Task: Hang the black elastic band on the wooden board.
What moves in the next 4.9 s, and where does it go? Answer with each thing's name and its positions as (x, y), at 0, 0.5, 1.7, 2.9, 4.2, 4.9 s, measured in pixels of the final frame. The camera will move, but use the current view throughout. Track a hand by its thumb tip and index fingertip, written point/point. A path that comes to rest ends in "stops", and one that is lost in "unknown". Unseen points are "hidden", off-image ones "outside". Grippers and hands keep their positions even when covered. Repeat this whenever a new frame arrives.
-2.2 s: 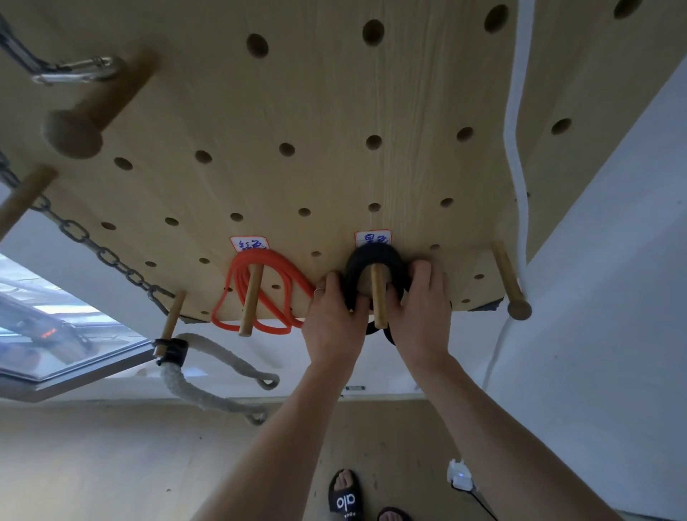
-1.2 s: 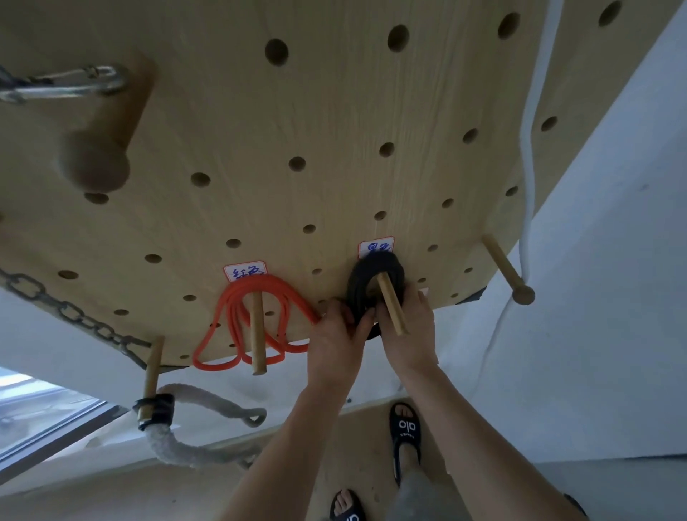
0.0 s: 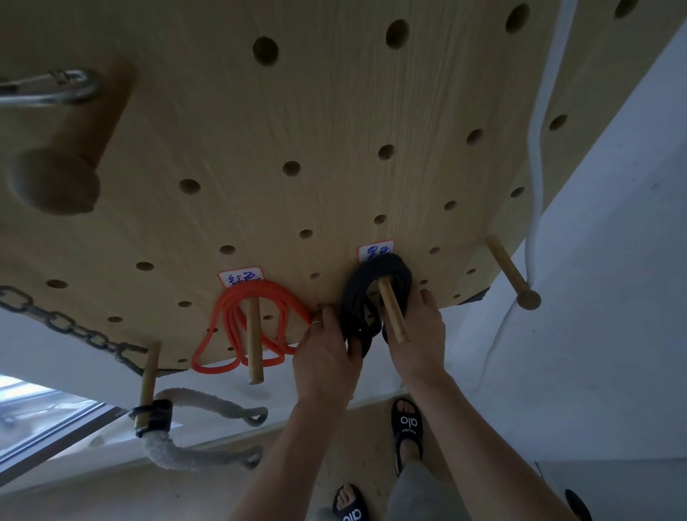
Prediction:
black elastic band: (375, 272) (378, 271) (383, 270) (390, 272) (398, 283) (397, 279)
left hand: (356, 329)/(339, 320) (379, 345)/(350, 316) (369, 291)/(354, 259) (364, 287)/(372, 255) (379, 290)/(385, 257) (375, 295)/(385, 257)
right hand: (391, 312)/(397, 298) (394, 311)/(401, 295) (394, 299)/(405, 286) (387, 319)/(414, 296) (408, 320)/(405, 317) (384, 320)/(402, 302)

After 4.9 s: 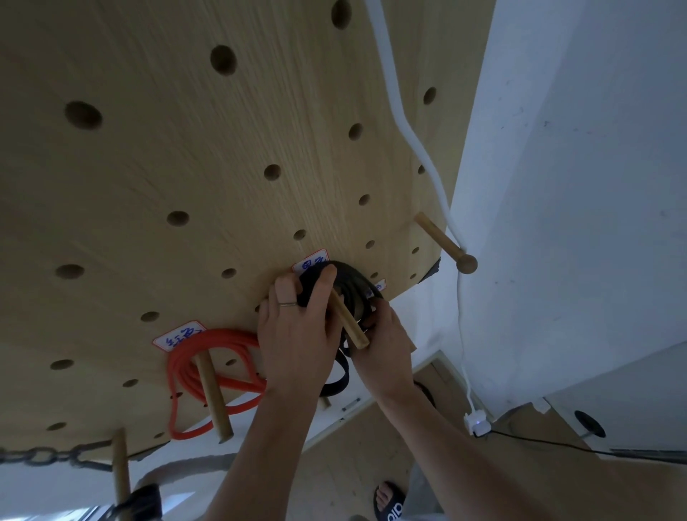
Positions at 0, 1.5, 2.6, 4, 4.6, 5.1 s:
black elastic band: (347, 281) (342, 274) (331, 278) (338, 288) stops
left hand: (328, 305)/(323, 266) (325, 305)/(302, 271) (295, 326)/(289, 323) (312, 317)/(305, 312) (323, 334)/(309, 313) (312, 327)/(306, 310)
right hand: (349, 324)/(361, 300) (362, 307)/(370, 320) (323, 329)/(325, 311) (340, 316)/(338, 313) (341, 317)/(338, 308) (343, 318)/(342, 305)

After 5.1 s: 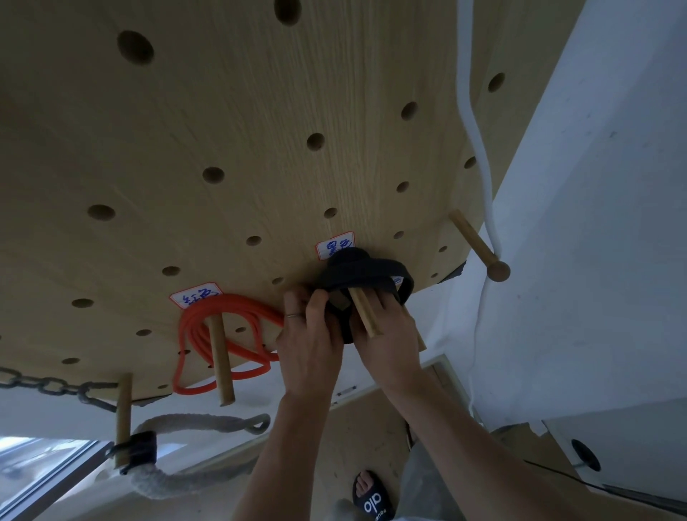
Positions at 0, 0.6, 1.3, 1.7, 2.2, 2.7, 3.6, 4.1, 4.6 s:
black elastic band: (360, 273) (358, 275) (361, 274) (358, 273) (354, 260) (347, 261) (337, 270) stops
left hand: (326, 309)/(322, 292) (310, 308)/(316, 293) (331, 290)/(318, 294) (323, 286)/(319, 294) (321, 285)/(318, 263) (322, 313)/(313, 298) (325, 315)/(314, 315) (329, 328)/(319, 320) (337, 310)/(310, 288)
right hand: (358, 305)/(359, 293) (363, 300)/(362, 286) (347, 324)/(347, 306) (382, 306)/(399, 263) (388, 263)/(381, 246) (379, 260)/(370, 238) (365, 264)/(359, 247) (365, 263)/(360, 249) (366, 263)/(362, 252)

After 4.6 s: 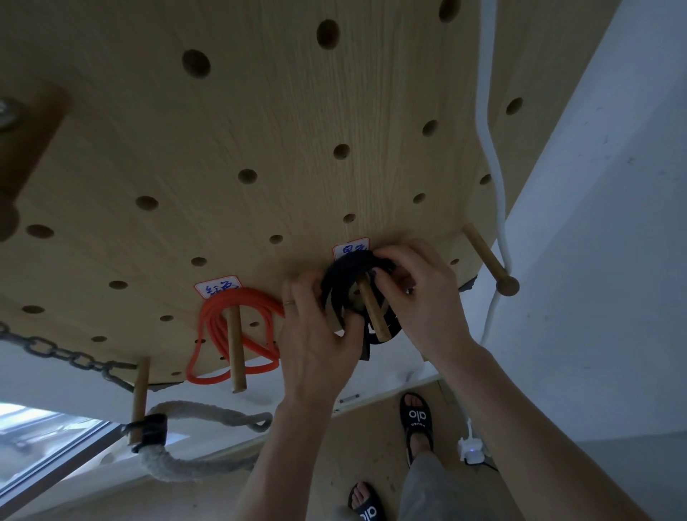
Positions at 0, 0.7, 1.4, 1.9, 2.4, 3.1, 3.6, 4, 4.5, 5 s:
black elastic band: (350, 272) (357, 268) (358, 266) (364, 267) (366, 266) (364, 268) (362, 267) (365, 268) (375, 273) (381, 287)
left hand: (348, 311)/(323, 288) (346, 291)/(339, 269) (348, 275)/(341, 262) (340, 290)/(328, 279) (361, 298)/(324, 307) (337, 307)/(322, 309) (355, 299)/(325, 303) (355, 288)/(328, 270) (364, 286)/(358, 254) (355, 298)/(378, 261)
right hand: (379, 269)/(376, 257) (381, 268)/(378, 256) (380, 262)/(380, 256) (405, 296)/(406, 287) (364, 318)/(369, 321) (378, 323)/(376, 323) (378, 311)/(388, 318) (383, 304)/(416, 285) (388, 309)/(403, 293) (389, 310)/(392, 304)

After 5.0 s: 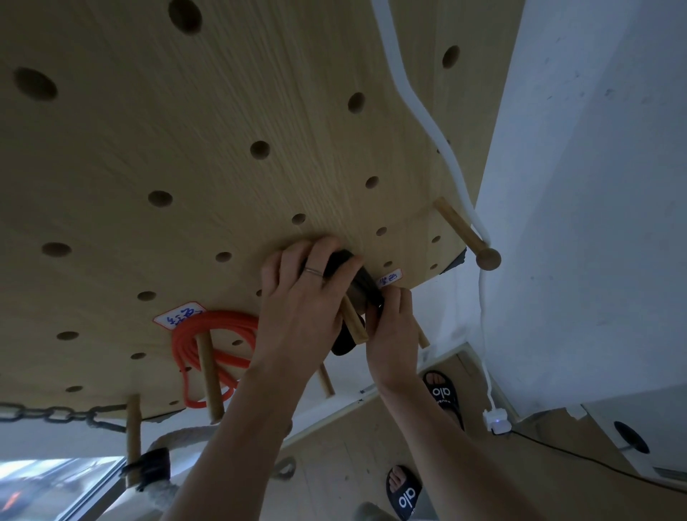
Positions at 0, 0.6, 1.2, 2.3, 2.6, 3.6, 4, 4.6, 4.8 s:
black elastic band: (361, 281) (332, 267) (334, 266) stops
left hand: (331, 299)/(348, 257) (305, 333)/(287, 312) (321, 324)/(298, 309) (312, 314)/(301, 304) (324, 309)/(298, 311) (305, 321)/(296, 313) (302, 320)/(296, 311) (319, 315)/(301, 310) (326, 314)/(304, 310)
right hand: (377, 302)/(378, 296) (369, 305)/(385, 279) (352, 312)/(384, 279) (356, 318)/(360, 322) (347, 317)/(352, 325) (362, 316)/(364, 322) (369, 308)/(372, 314) (337, 320)/(347, 318) (340, 311)/(351, 316)

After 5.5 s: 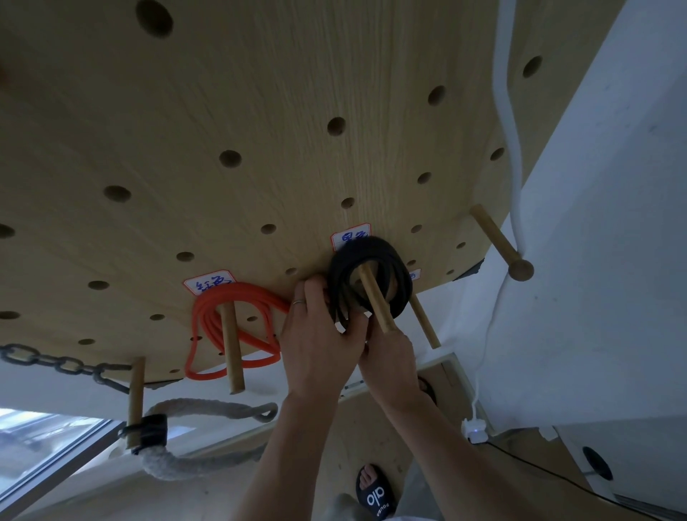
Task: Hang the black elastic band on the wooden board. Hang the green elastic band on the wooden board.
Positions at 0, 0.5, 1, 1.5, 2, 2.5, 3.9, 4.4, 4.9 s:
black elastic band: (367, 254) (368, 255) (368, 254) (367, 255) (371, 259) (379, 304) hidden hidden hidden
left hand: (358, 304)/(329, 294) (362, 300)/(323, 293) (347, 282)/(331, 282) (351, 287)/(327, 285) (358, 355)/(356, 338) outside outside outside outside
right hand: (360, 320)/(363, 328) (426, 293)/(425, 285) (416, 288)/(404, 277) (411, 298)/(410, 275) (383, 334)/(392, 323) outside/(299, 515) outside outside outside

